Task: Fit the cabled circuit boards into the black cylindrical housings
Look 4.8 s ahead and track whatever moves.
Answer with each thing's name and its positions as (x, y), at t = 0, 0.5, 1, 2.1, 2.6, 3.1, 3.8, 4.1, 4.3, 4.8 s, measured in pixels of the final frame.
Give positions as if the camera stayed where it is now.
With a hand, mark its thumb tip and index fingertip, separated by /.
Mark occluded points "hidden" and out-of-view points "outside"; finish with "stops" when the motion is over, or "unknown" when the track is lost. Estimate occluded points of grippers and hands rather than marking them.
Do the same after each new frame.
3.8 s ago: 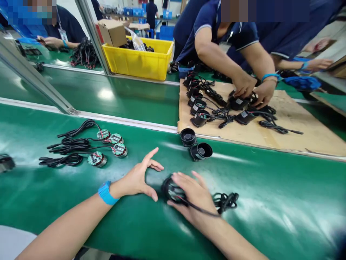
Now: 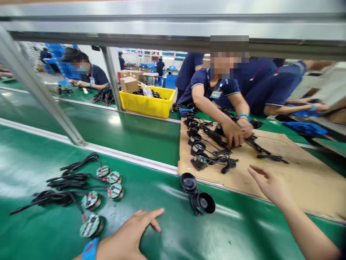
round green circuit board with black cable: (91, 226) (94, 234) (96, 242) outside outside outside outside outside outside outside
left hand: outside/(164, 211) (121, 226)/(109, 216) (109, 247)/(104, 227) outside/(175, 247) outside outside/(172, 242) outside/(184, 246) outside/(182, 233) outside/(182, 231) outside/(183, 233)

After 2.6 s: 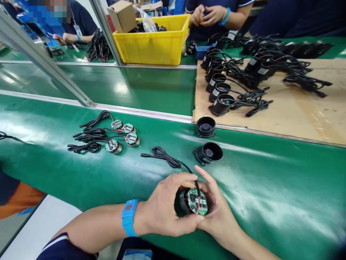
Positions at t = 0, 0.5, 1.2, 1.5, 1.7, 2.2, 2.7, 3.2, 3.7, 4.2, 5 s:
round green circuit board with black cable: (195, 201) (191, 190) (191, 189) (190, 188) (190, 190) (192, 193) (192, 196) outside (259, 183) (198, 191) (201, 189)
black cylindrical housing: (209, 153) (209, 153) (209, 153) (209, 153) (209, 153) (209, 153) (209, 153) (209, 153) (200, 172) (188, 188) (191, 185)
left hand: (202, 220)/(196, 182) (199, 207)/(186, 168) (191, 198)/(197, 171) (189, 204)/(196, 163) (186, 215)/(195, 163) (193, 223)/(196, 163) (195, 226)/(198, 165) (187, 188)/(183, 152) (201, 189)/(205, 161) (192, 207)/(197, 180) (194, 213)/(195, 169)
right hand: (186, 220)/(195, 168) (191, 204)/(191, 179) (189, 200)/(191, 180) (186, 204)/(189, 175) (182, 204)/(187, 180) (181, 199)/(192, 187) (183, 210)/(194, 191) (253, 229)/(240, 193) (245, 192)/(255, 169) (185, 205)/(200, 182) (189, 197)/(201, 176)

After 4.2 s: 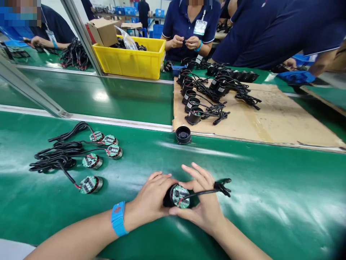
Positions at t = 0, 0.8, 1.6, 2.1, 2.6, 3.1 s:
round green circuit board with black cable: (180, 196) (182, 194) (186, 184) (197, 182) (175, 174) (176, 179)
black cylindrical housing: (172, 196) (174, 193) (181, 182) (190, 180) (174, 176) (175, 182)
left hand: (177, 214)/(179, 186) (178, 219)/(177, 176) (168, 192)/(152, 149) (167, 188)/(151, 148) (164, 184)/(147, 146) (168, 197)/(150, 148)
right hand: (169, 213)/(181, 187) (173, 204)/(181, 182) (177, 191)/(185, 169) (179, 186)/(190, 164) (175, 184)/(182, 164) (171, 187)/(179, 165)

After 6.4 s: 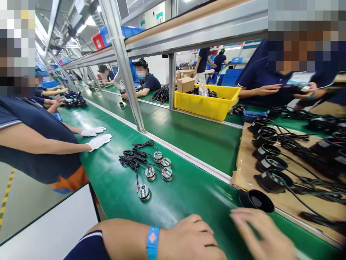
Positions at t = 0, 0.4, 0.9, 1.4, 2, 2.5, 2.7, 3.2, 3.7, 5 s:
round green circuit board with black cable: (144, 193) (144, 193) outside outside outside outside outside outside outside outside
black cylindrical housing: (256, 202) (256, 202) (256, 202) (256, 202) (256, 202) (259, 214) (235, 253) outside outside outside
left hand: outside/(224, 256) (127, 194)/(126, 191) (158, 226)/(168, 193) outside outside/(237, 212) (261, 233)/(261, 190) outside/(257, 233) outside/(244, 230) outside/(252, 257) outside/(235, 217)
right hand: (237, 222)/(233, 218) (134, 212)/(146, 184) outside/(176, 235) outside outside outside outside outside outside outside/(279, 252)

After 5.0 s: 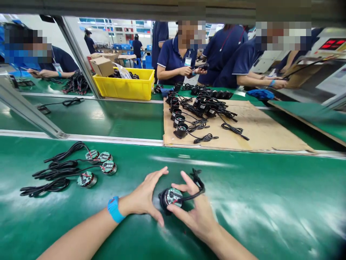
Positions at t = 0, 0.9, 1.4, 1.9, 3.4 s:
round green circuit board with black cable: (173, 199) (172, 193) (168, 183) (170, 188) (167, 197)
black cylindrical housing: (168, 200) (171, 195) (172, 186) (174, 191) (165, 199)
left hand: (164, 229)/(165, 167) (159, 213)/(159, 160) unknown
right hand: (169, 202)/(182, 170) (165, 210)/(180, 168) (159, 202)/(165, 172) (160, 207)/(165, 176) (162, 222)/(163, 187)

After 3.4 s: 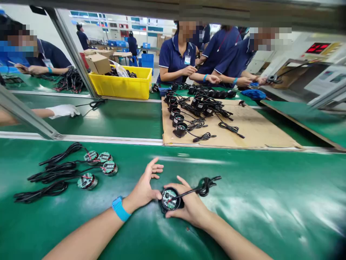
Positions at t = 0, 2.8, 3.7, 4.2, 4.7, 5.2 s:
bunch of black cylindrical housings: hidden hidden outside outside (305, 247) (165, 159)

